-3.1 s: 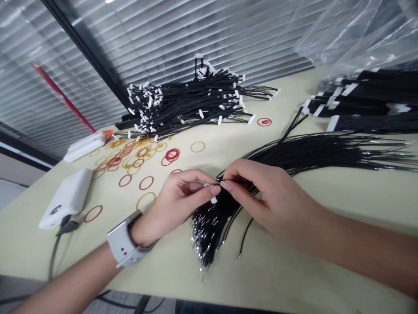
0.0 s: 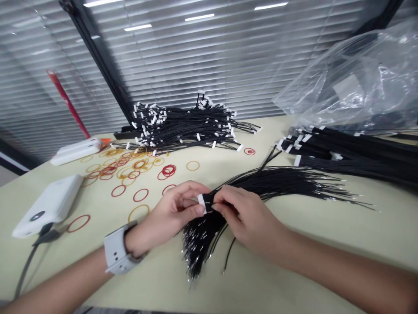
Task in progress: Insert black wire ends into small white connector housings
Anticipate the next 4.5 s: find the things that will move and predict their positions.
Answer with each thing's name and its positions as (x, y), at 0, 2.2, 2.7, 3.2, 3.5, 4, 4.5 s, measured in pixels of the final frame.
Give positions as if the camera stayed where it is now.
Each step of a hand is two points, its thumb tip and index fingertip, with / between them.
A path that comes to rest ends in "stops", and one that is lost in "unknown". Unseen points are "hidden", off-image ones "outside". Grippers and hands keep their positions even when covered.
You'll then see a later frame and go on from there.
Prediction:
black wire harness with white connectors: (247, 176) hidden outside (400, 175) hidden hidden hidden
black wire harness with white connectors: hidden hidden hidden hidden hidden (197, 122) (199, 86)
left hand: (209, 207)/(212, 194) (232, 194)/(237, 179) (239, 194)/(240, 178) (237, 196)/(239, 180) (233, 200)/(240, 186) (231, 202)/(238, 189) (236, 203)/(232, 187)

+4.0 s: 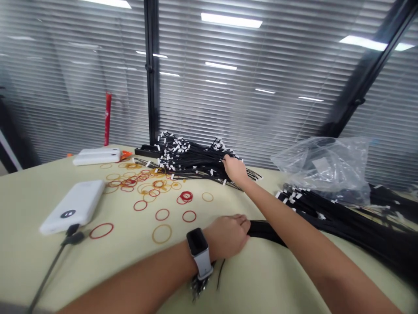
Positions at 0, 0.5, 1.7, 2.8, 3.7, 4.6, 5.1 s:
black wire harness with white connectors: (219, 160) (232, 140) (248, 206) (249, 203) (253, 206) (253, 208) (255, 210)
left hand: (250, 236)/(254, 225) (260, 235)/(250, 223) (209, 206)/(210, 205) (206, 213)/(209, 204) (209, 211)/(210, 204) (210, 213)/(214, 207) (211, 217)/(216, 212)
right hand: (222, 165)/(225, 160) (254, 126)/(255, 126) unknown

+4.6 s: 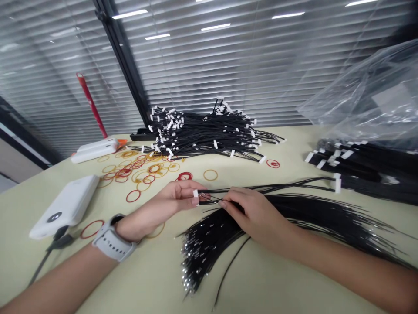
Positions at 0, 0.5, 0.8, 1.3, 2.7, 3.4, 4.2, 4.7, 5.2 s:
black wire harness with white connectors: (266, 187) (269, 190) (272, 189) (271, 189) (277, 189) (277, 192) stops
left hand: (204, 200)/(209, 191) (206, 205)/(212, 198) (209, 211)/(218, 204) (212, 211)/(219, 205) (207, 198)/(210, 190) (205, 198)/(211, 189) (206, 203)/(213, 192) (206, 203)/(213, 192) (207, 205)/(215, 194)
right hand: (224, 200)/(226, 211) (224, 199)/(226, 210) (222, 204)/(225, 214) (224, 206)/(227, 216) (233, 202)/(226, 205) (227, 199)/(230, 209) stops

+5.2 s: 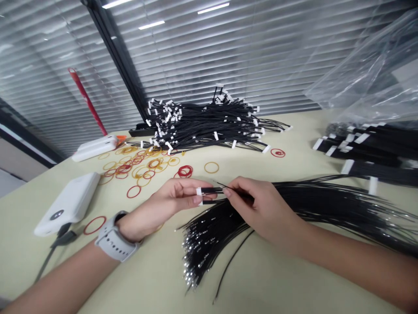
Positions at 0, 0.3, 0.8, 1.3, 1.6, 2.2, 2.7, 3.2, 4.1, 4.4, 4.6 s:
few black wires with metal tips: (304, 193) (304, 193) (306, 192) (306, 193) (308, 192) (316, 193) (313, 194) (315, 193) (319, 194) (310, 193) (308, 193)
left hand: (207, 198)/(215, 187) (206, 198)/(214, 186) (206, 199)/(213, 186) (204, 200)/(212, 185) (208, 200)/(217, 187) (213, 205)/(224, 194) (213, 206)/(226, 193) (215, 208)/(229, 194) (212, 195)/(218, 180) (209, 196)/(216, 184) (209, 196)/(216, 184)
right hand: (228, 192)/(232, 202) (227, 195)/(229, 203) (228, 200)/(232, 207) (228, 199)/(232, 206) (225, 196)/(228, 204) (221, 203)/(228, 211) (222, 204)/(227, 213) (223, 206)/(228, 215) (240, 180)/(232, 185) (232, 196)/(226, 199) (232, 196)/(229, 202)

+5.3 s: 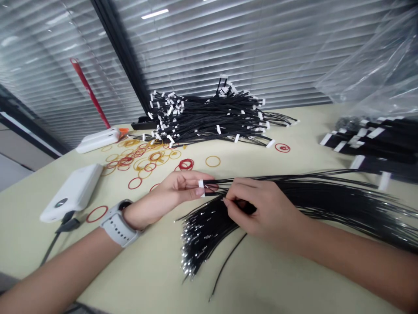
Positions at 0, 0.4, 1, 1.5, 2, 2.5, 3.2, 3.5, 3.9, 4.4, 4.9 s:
black wire harness with white connectors: (290, 176) (291, 177) (295, 179) (293, 180) (295, 179) (292, 179) (294, 179) (296, 179) (299, 178) stops
few black wires with metal tips: hidden hidden hidden hidden hidden (307, 196) (308, 194) (311, 193) stops
left hand: (209, 191)/(218, 180) (209, 194)/(220, 183) (211, 197)/(222, 188) (208, 189)/(215, 178) (208, 188)/(211, 181) (207, 188)/(207, 182) (208, 192)/(209, 186) (209, 192)/(209, 186) (209, 193)/(210, 187) (209, 195)/(211, 189) (214, 200)/(215, 195)
right hand: (232, 203)/(233, 211) (232, 201)/(233, 209) (228, 196)/(229, 203) (232, 197)/(221, 200) (226, 213)/(228, 220) (228, 196)/(226, 202) (229, 192)/(230, 201) (229, 194)/(230, 204) (230, 196)/(230, 206) (231, 197)/(229, 206) (228, 198)/(227, 207)

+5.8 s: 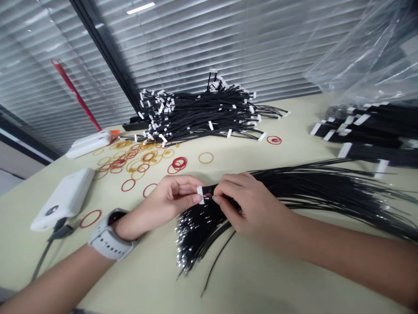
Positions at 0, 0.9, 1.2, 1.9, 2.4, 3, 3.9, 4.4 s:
black wire harness with white connectors: (287, 169) (287, 165) (285, 166) (281, 167) (282, 162) (283, 169) (282, 164) (287, 164)
few black wires with metal tips: (302, 181) (305, 178) (302, 178) (300, 179) (298, 174) hidden hidden hidden
left hand: (205, 197)/(207, 192) (205, 196)/(207, 193) (205, 196)/(206, 194) (207, 195)/(207, 192) (211, 199)/(210, 196) (202, 184)/(201, 177) (206, 193)/(206, 186) (208, 196)/(210, 190)
right hand: (219, 195)/(219, 204) (218, 197)/(218, 206) (215, 193)/(217, 204) (214, 193)/(217, 205) (216, 194)/(217, 204) (221, 188)/(211, 186) (219, 192)/(215, 198) (220, 193)/(214, 202)

